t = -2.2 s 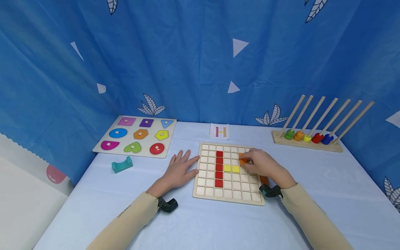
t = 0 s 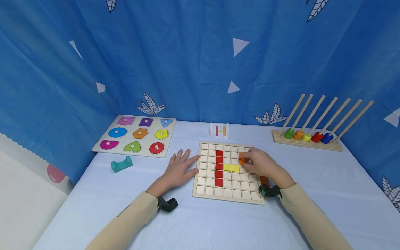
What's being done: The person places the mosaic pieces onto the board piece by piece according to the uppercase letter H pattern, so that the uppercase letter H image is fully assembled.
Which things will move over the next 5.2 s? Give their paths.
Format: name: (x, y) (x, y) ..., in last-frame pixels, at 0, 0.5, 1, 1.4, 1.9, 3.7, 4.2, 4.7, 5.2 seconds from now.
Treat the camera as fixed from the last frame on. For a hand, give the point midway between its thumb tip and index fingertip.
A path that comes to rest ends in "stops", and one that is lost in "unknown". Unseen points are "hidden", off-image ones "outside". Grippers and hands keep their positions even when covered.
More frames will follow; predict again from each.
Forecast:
right hand: (241, 163) (242, 163) (242, 163) (242, 163) (242, 163) (261, 171) stops

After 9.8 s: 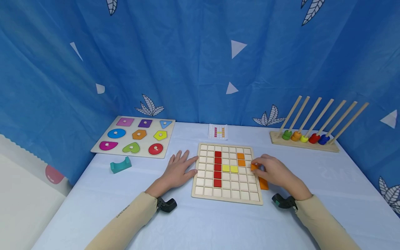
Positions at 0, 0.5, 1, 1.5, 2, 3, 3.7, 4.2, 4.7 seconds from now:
orange square mosaic tile: (254, 167) (248, 167) (245, 167) (243, 167) stops
right hand: (253, 170) (247, 169) (244, 169) stops

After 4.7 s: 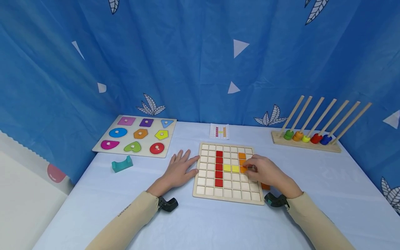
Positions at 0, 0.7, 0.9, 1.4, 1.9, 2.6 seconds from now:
right hand: (245, 172) (246, 172) (247, 171) (252, 173) (261, 178) (263, 179)

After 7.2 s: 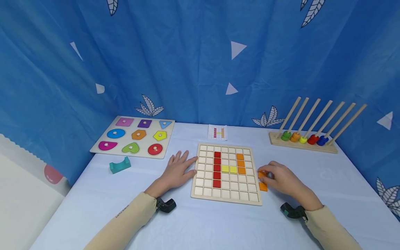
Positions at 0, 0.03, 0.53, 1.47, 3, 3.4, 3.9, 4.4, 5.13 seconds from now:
orange square mosaic tile: (262, 176) (262, 176) (252, 174) (244, 174) (243, 177) stops
right hand: (260, 177) (259, 177) (250, 177) (242, 177) (241, 180) stops

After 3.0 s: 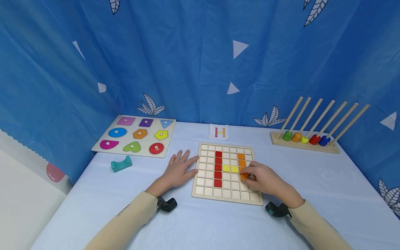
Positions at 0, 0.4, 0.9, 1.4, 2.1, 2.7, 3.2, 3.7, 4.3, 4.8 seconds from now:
right hand: (242, 180) (242, 180) (242, 180) (243, 180) (245, 180) (246, 179) (247, 179) (253, 180) (261, 183) (262, 185)

